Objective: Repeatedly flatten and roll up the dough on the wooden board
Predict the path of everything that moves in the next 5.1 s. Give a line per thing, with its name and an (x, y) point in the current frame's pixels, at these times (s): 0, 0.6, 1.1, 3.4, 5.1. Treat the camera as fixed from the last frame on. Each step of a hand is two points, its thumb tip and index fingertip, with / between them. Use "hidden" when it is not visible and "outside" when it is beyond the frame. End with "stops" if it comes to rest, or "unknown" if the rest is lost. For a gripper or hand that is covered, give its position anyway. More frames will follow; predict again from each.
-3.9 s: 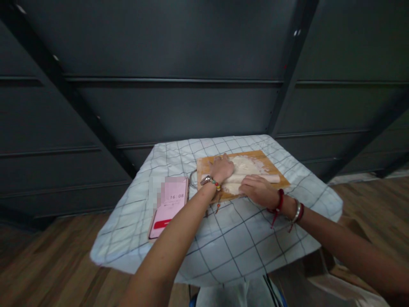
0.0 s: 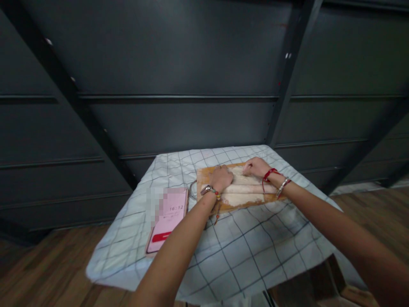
right hand: (243, 173)/(244, 173) (244, 170)/(244, 175) (254, 185)/(248, 177) (248, 179)/(245, 169) unknown

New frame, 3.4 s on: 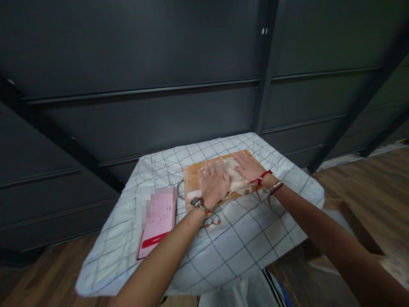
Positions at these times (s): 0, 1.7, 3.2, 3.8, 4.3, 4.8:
wooden rolling pin: (230, 187) (228, 184) (227, 176) stops
left hand: (225, 175)/(223, 161) (214, 178)/(213, 165) (215, 169)/(208, 156) (215, 167)/(211, 158) stops

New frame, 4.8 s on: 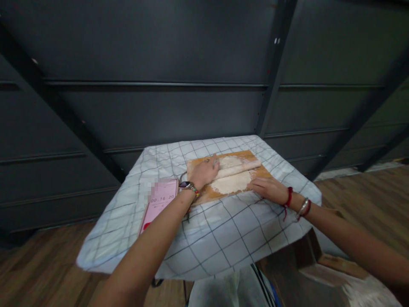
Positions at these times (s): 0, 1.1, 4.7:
left hand: (218, 163)/(215, 156) (218, 164)/(214, 157) (218, 171)/(217, 159)
right hand: (252, 189)/(249, 191) (247, 192)/(246, 194) (237, 170)/(232, 162)

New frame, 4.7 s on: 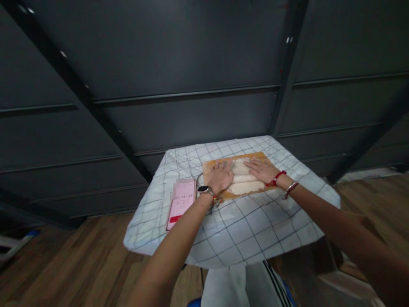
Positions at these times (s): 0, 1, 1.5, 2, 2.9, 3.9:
left hand: (231, 172)/(231, 161) (234, 184)/(232, 171) (230, 169)/(227, 160) (231, 171)/(230, 165) (228, 173)/(230, 164) (227, 178)/(229, 166)
right hand: (250, 171)/(245, 164) (254, 184)/(249, 174) (247, 168)/(244, 162) (246, 169)/(242, 162) (248, 178)/(241, 171) (246, 187)/(241, 180)

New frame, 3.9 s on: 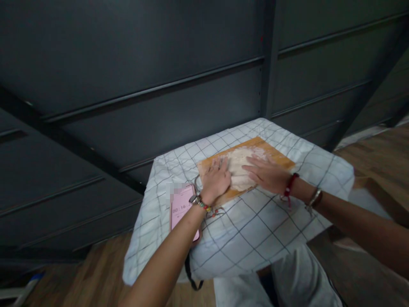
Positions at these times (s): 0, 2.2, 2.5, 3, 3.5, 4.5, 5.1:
wooden rolling pin: (239, 180) (237, 173) (236, 177) (241, 188) (237, 193) (243, 171) (241, 175)
left hand: (226, 175)/(226, 162) (226, 162)/(231, 151) (224, 165)/(229, 157) (220, 173)/(224, 164) (214, 180)/(217, 169) (234, 153)/(235, 145) (230, 158)/(228, 146)
right hand: (250, 181)/(243, 174) (244, 170)/(240, 162) (241, 178)/(238, 170) (237, 195)/(234, 179) (239, 206)/(228, 196) (245, 174)/(246, 167) (242, 184)/(241, 171)

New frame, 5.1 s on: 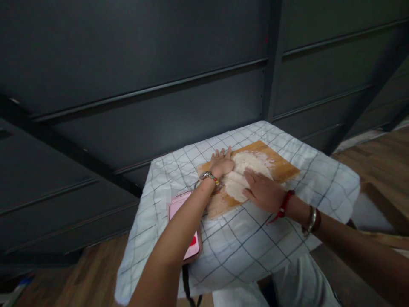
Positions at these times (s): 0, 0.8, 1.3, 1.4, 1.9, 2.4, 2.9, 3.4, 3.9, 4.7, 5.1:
wooden rolling pin: (243, 180) (242, 184) (241, 192) (241, 193) (240, 197) (231, 195) (238, 173) (242, 172) (235, 179) (233, 192) (241, 181)
right hand: (244, 190)/(244, 175) (240, 201)/(240, 179) (236, 210)/(236, 186) (235, 212)/(235, 187) (221, 232)/(226, 201) (250, 214)/(247, 208) (256, 188)/(253, 180) (245, 176)/(245, 167) (233, 193)/(234, 175) (236, 202)/(238, 182) (255, 182)/(250, 173)

